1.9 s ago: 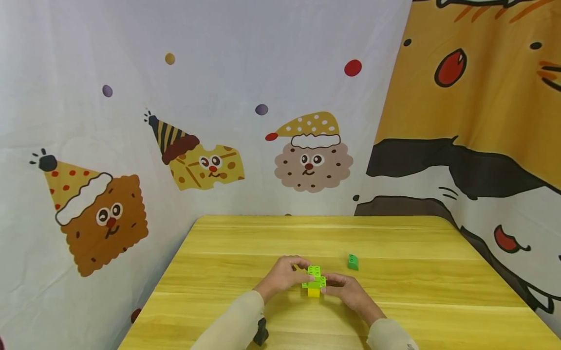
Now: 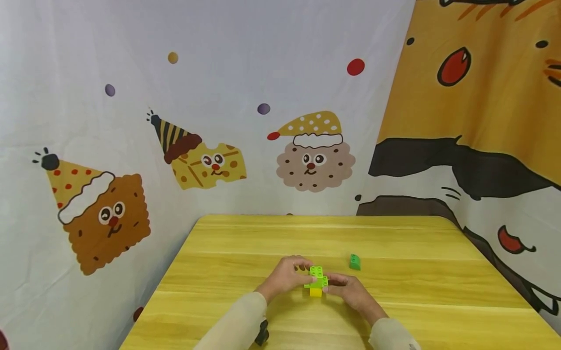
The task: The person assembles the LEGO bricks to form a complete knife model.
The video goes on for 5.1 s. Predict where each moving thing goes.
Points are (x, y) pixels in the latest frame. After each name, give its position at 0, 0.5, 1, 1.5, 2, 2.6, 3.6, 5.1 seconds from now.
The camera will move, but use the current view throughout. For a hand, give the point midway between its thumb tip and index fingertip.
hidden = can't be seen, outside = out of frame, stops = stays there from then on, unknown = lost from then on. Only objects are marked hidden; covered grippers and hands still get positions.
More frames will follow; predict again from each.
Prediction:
lime green square LEGO brick: hidden hidden hidden hidden hidden (310, 262) (298, 249) (304, 245)
left hand: (319, 275) (316, 271) (302, 260) (310, 264) (311, 263) (312, 265) (300, 252) (306, 247)

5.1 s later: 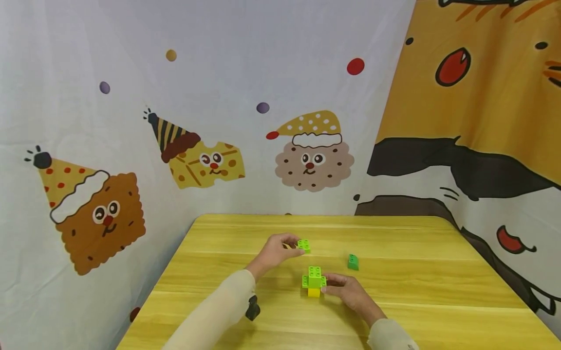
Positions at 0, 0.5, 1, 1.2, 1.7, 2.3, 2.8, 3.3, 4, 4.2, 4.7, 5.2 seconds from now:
lime green square LEGO brick: (303, 245) (310, 253) (312, 259) (313, 261) (315, 265) stops
left hand: (305, 248) (311, 256) (313, 262) (314, 264) (316, 268) stops

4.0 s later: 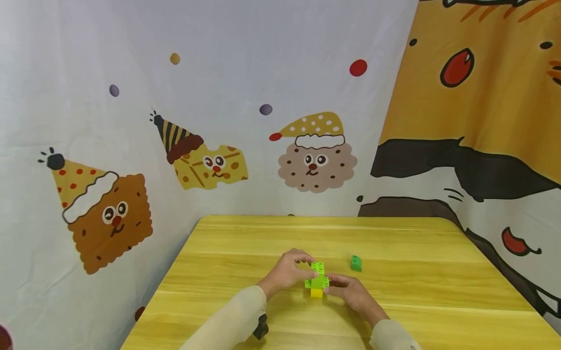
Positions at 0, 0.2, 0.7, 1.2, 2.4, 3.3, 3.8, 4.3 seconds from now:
left hand: (320, 271) (320, 270) (320, 269) (320, 270) (309, 283) stops
right hand: (325, 285) (325, 285) (325, 284) (325, 284) (325, 284) (330, 278) (356, 259) (365, 257)

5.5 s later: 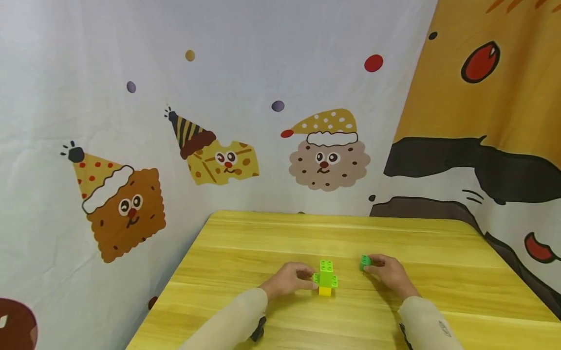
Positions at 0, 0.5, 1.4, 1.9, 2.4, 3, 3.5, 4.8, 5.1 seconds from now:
dark green sloped LEGO brick: (366, 262) (351, 253) (332, 249) (327, 258) stops
right hand: (369, 263) (354, 255) (334, 251) (327, 259) (326, 262) (327, 263) (328, 261) (327, 265) (330, 266)

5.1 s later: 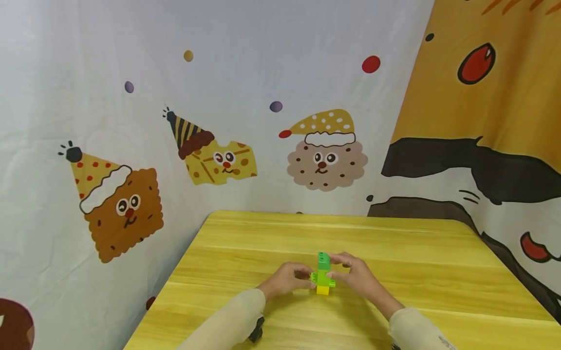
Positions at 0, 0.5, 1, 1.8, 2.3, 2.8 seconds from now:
lime green square LEGO brick: (323, 271) (323, 271) (323, 271) (323, 269) (324, 260) (324, 257)
dark green sloped LEGO brick: (323, 261) (323, 261) (323, 261) (323, 258) (323, 248) (324, 247)
left hand: (317, 283) (318, 279) (315, 272) (322, 268) (320, 259) (321, 265)

